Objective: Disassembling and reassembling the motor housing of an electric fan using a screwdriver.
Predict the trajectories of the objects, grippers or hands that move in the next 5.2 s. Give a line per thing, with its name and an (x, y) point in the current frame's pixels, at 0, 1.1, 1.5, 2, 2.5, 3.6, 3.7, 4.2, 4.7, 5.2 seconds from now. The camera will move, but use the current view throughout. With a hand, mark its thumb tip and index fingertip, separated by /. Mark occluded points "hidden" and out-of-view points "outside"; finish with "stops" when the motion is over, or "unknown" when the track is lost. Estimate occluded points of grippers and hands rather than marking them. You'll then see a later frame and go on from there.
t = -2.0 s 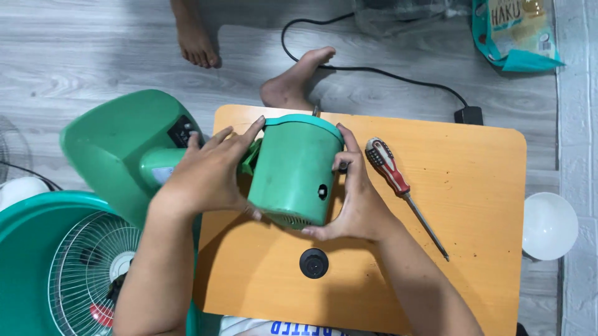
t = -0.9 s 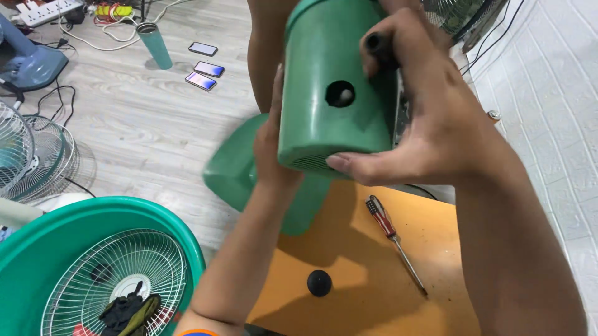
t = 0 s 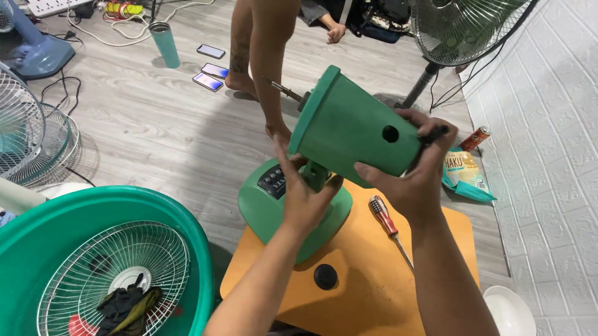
green electric fan body: (341, 140) (322, 136) (313, 133) (320, 136) (331, 139) (321, 144) (321, 144) (320, 141) stops
black oscillation knob pin: (433, 136) (401, 151) (388, 142) (389, 154) (406, 150) (373, 123) (369, 119) (366, 119) (352, 117) (361, 127)
left hand: (335, 179)/(278, 141) (265, 137)/(278, 94) (258, 147)/(278, 98) (271, 147)/(283, 98) (318, 186)/(294, 106) (362, 194)/(313, 137) (363, 195)/(313, 137) (367, 196)/(313, 139) (367, 192)/(310, 141) (367, 188)/(308, 138)
right hand: (363, 168)/(420, 135) (353, 186)/(412, 155) (348, 176)/(398, 152) (349, 179)/(401, 161) (369, 201)/(401, 165) (401, 150)/(388, 124) (402, 149)/(386, 121) (388, 161)/(374, 134) (380, 147)/(367, 125) (363, 182)/(368, 144)

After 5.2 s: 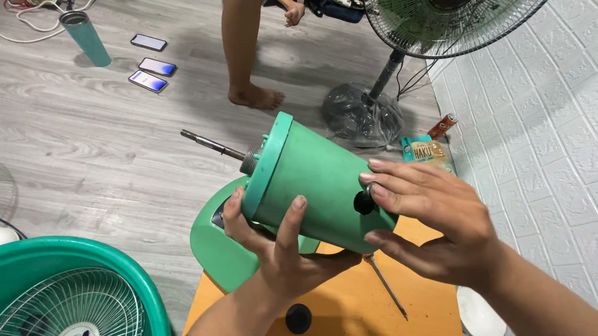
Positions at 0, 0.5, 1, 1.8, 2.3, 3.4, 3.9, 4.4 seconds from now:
green electric fan body: (308, 187) (307, 191) (308, 191) (278, 187) (273, 167) (170, 169) hidden hidden
black oscillation knob pin: (368, 195) (360, 227) stops
screwdriver with stars-and-stripes handle: (371, 260) (371, 260) (371, 260) (371, 260) (371, 260) (381, 240) (416, 235) (470, 253)
left hand: (367, 234)/(297, 201) (366, 240)/(295, 205) (351, 237)/(266, 233) (302, 226)/(214, 205) (309, 205)/(252, 163) (65, 197)/(21, 156) unknown
right hand: (366, 240)/(372, 201) (398, 209)/(388, 164) (342, 258)/(397, 159) (370, 269)/(373, 245) (359, 271)/(363, 249) (367, 261)/(374, 237) (404, 242)/(414, 221) (475, 260)/(477, 239)

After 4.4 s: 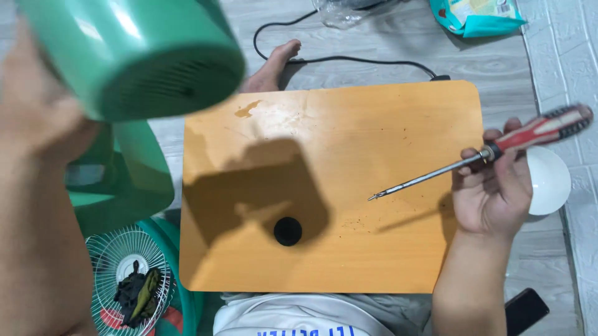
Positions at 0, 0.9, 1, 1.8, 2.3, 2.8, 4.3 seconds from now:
green electric fan body: hidden (286, 150) (290, 149) (294, 143) (299, 138) (295, 136) (277, 139)
screwdriver with stars-and-stripes handle: (488, 154) (399, 308) (391, 312) (314, 274) (330, 262) (295, 254) (209, 222)
right hand: (506, 156)/(515, 123) outside/(417, 325) outside/(405, 332) outside/(318, 316) (381, 275)/(359, 264) (327, 274)/(336, 252) outside/(266, 314)

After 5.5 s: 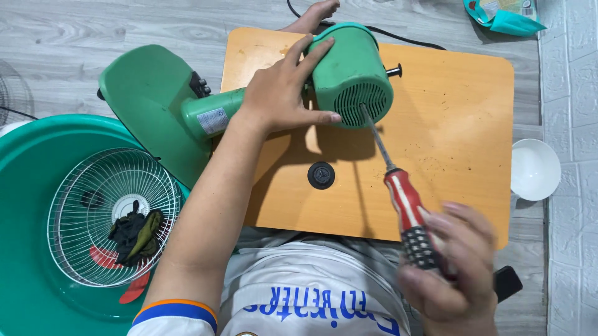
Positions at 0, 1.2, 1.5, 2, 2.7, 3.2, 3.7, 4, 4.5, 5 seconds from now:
screwdriver with stars-and-stripes handle: (392, 170) (395, 172) (399, 172) (388, 176) (411, 161) (408, 162) (402, 172) (392, 175) (402, 175) (423, 190)
left hand: (338, 123)/(331, 42) (321, 131)/(323, 11) (323, 129)/(324, 18) (326, 125)/(315, 28) (327, 126)/(316, 34) (325, 128)/(316, 35) (326, 128)/(315, 38) (325, 129)/(316, 38) stops
right hand: (393, 267)/(419, 253) (404, 252)/(422, 277) (407, 262)/(436, 269) (382, 258)/(396, 271) (425, 251)/(469, 255) (428, 250)/(451, 249) (411, 280)/(447, 243) (394, 259)/(418, 269) (399, 262)/(457, 242) (441, 247)/(506, 283)

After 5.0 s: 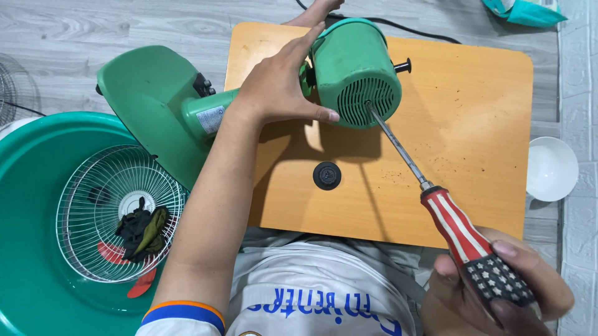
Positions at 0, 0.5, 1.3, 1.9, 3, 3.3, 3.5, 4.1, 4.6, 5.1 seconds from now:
green electric fan body: (346, 75) (345, 74) (351, 83) (343, 93) (338, 109) (338, 111) (339, 122) (337, 133) stops
black oscillation knob pin: (403, 67) (403, 67) (403, 67) (431, 60) (417, 63) (413, 72) (414, 80) (413, 93) (399, 125) (403, 125)
screwdriver with stars-and-stripes handle: (428, 189) (479, 195) (422, 167) stops
left hand: (329, 124)/(321, 26) (326, 124)/(322, 29) (335, 140)/(338, 43) (331, 152)/(334, 53) (330, 168)/(326, 72) (329, 168)/(325, 74) (318, 160)/(328, 81) (311, 163)/(332, 93) (303, 161)/(332, 97) (301, 153)/(333, 97)
right hand: (445, 248)/(513, 291) (520, 268)/(596, 284) (437, 130)/(440, 101) (415, 86)/(443, 75) (413, 91)/(418, 100) (414, 100)/(417, 105) (411, 103)/(416, 116) (413, 118)/(417, 125) (404, 148)/(405, 149) (407, 155)/(404, 145)

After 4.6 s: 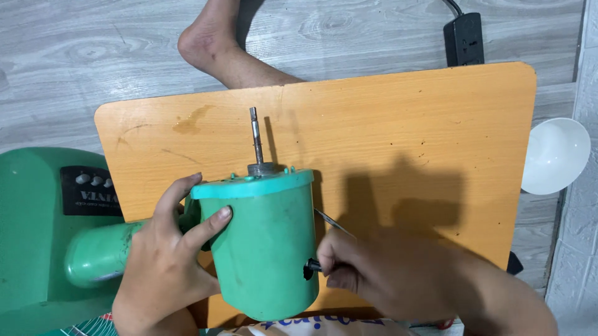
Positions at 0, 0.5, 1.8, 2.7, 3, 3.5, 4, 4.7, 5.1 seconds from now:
green electric fan body: (252, 243) (255, 239) (251, 229) (250, 228) (251, 228) (250, 229) (250, 230) (249, 225) (251, 224)
black oscillation knob pin: (316, 267) (322, 265) (317, 251) (316, 252) (311, 251) (344, 282) (331, 293) (334, 276) (322, 243)
left hand: (224, 270)/(231, 206) (220, 258)/(232, 208) (219, 252)/(225, 199) (215, 254)/(226, 198) (217, 255)/(227, 199) (220, 248)/(223, 195) (215, 254)/(225, 197) (218, 246)/(224, 197) (219, 243)/(227, 196)
right hand: (333, 276)/(337, 268) (337, 286)/(333, 268) (330, 267)/(328, 260) (321, 268)/(320, 257) (319, 269)/(319, 256) (357, 281)/(326, 256) (339, 288)/(306, 260) (344, 270)/(314, 252) (333, 266)/(330, 247)

